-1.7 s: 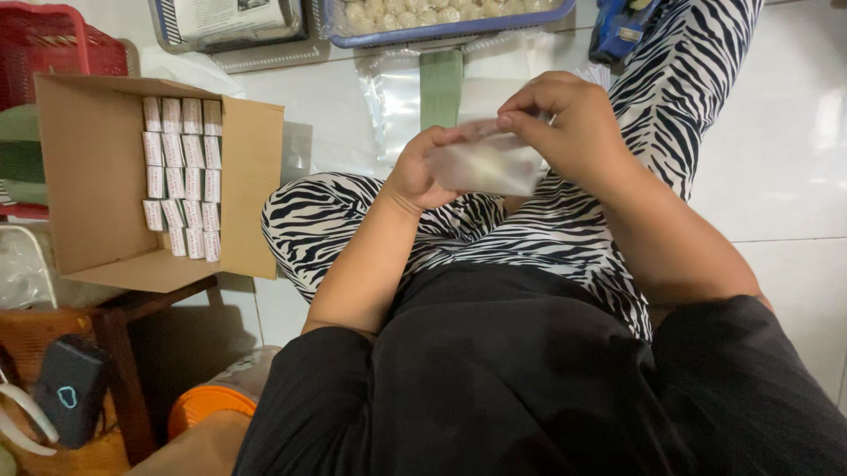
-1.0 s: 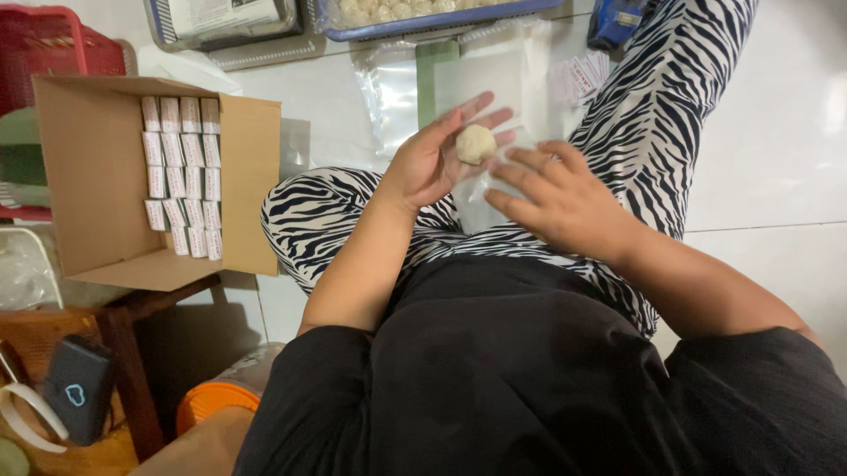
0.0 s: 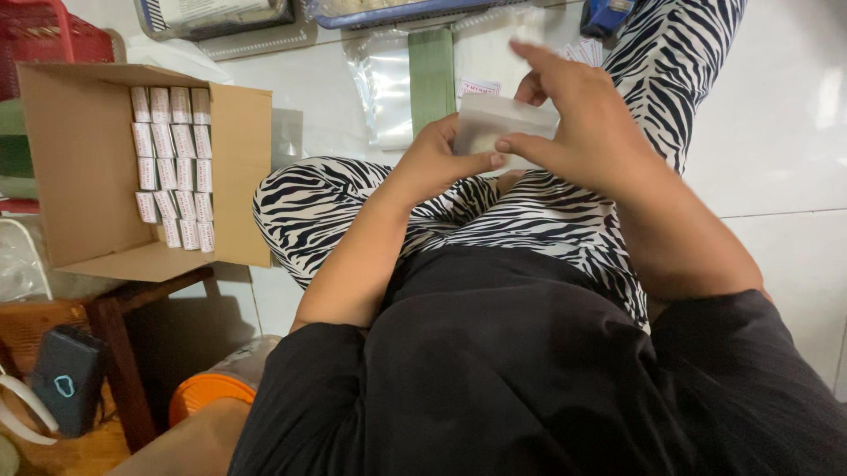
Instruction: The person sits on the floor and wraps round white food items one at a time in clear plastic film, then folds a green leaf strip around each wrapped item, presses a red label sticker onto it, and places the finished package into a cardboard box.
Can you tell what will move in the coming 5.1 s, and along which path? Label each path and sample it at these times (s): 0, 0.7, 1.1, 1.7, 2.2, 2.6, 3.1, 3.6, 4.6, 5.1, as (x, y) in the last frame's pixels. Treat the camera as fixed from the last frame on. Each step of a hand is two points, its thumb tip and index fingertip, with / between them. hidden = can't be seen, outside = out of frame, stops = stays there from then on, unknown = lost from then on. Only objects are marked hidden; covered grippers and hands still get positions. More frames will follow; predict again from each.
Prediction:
round white food ball: (487, 145) (497, 160) (494, 135) (490, 104) (506, 96) (486, 64) (470, 87) (468, 91) hidden hidden
translucent plastic film: (503, 130) (512, 158) (471, 129) (492, 107) (507, 99) (483, 57) (470, 81) (465, 79) (482, 103) hidden
green leaf strip: (431, 79) (431, 79) (431, 79) (431, 79) (425, 70) (462, 71) (461, 89) (466, 101) (483, 185) (514, 106)
left hand: (498, 162)/(496, 132) (502, 159)/(504, 140) (466, 124)/(484, 109) (442, 86)/(429, 84) (421, 79)/(396, 70) (459, 102)/(458, 60) (433, 77)/(471, 69) (472, 100)/(471, 82) (478, 125)/(489, 112) (477, 109)/(507, 104)
right hand: (506, 141)/(515, 68) (509, 136)/(511, 127) (501, 146)/(488, 118) (495, 112)/(487, 108) (512, 99)/(501, 98) (490, 74)/(491, 55) (476, 93)/(486, 81) (485, 100)/(487, 85) (491, 166)/(461, 160) (502, 136)/(511, 102)

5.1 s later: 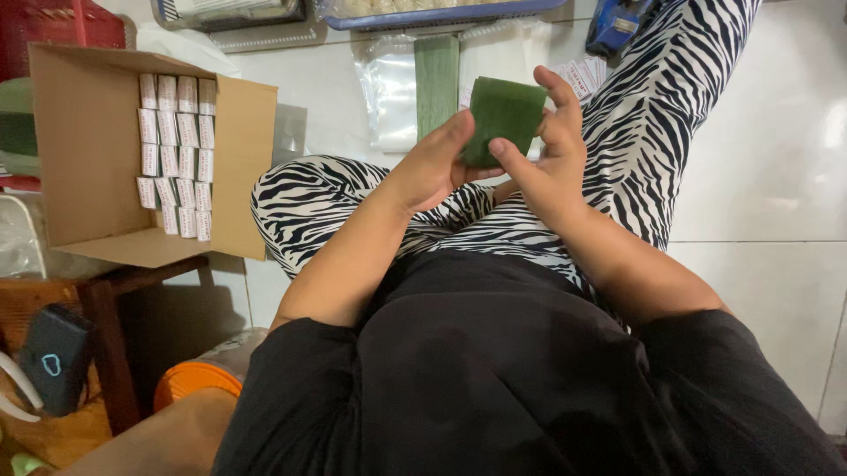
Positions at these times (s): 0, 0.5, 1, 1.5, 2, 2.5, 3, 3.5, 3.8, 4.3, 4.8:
green leaf strip: (503, 122) (508, 127) (502, 130) (479, 135) (469, 123) (465, 115) (462, 97) (454, 99) (466, 99) (475, 126) (479, 127)
clear glossy plastic sheet: (393, 93) (393, 93) (393, 93) (393, 93) (393, 93) (393, 93) (393, 93) (381, 82) (446, 104) (475, 130) (478, 130)
left hand: (472, 120)/(503, 117) (491, 134)/(497, 122) (492, 140)/(492, 124) (475, 132)/(478, 124) (441, 131)/(462, 96) (455, 130)/(456, 107) (387, 85)/(354, 83) (375, 83)/(372, 43) (433, 131)/(453, 88) (470, 129)/(462, 112) (472, 128)/(468, 118)
right hand: (495, 148)/(506, 116) (513, 132)/(518, 110) (515, 140)/(512, 149) (507, 148)/(496, 132) (482, 150)/(482, 112) (479, 124)/(473, 110) (479, 103)/(474, 99) (472, 101)/(465, 100) (482, 102)/(477, 97) (491, 125)/(484, 125) (491, 129)/(483, 122)

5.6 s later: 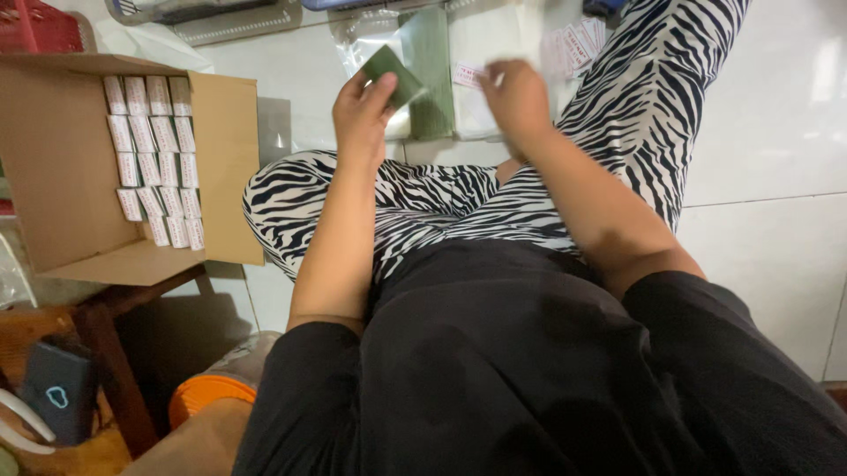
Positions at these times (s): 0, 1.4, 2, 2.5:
green leaf strip: (392, 77) (374, 72) (379, 73) (407, 85)
red-printed white label: (467, 75) (467, 75) (473, 70) (428, 75)
left hand: (391, 80)/(384, 65) (369, 76)/(367, 64) (373, 77)/(370, 65) (402, 90)/(403, 76)
right hand: (478, 73)/(487, 65) (466, 110)/(475, 108) (481, 88)/(489, 87) (435, 66)/(437, 67)

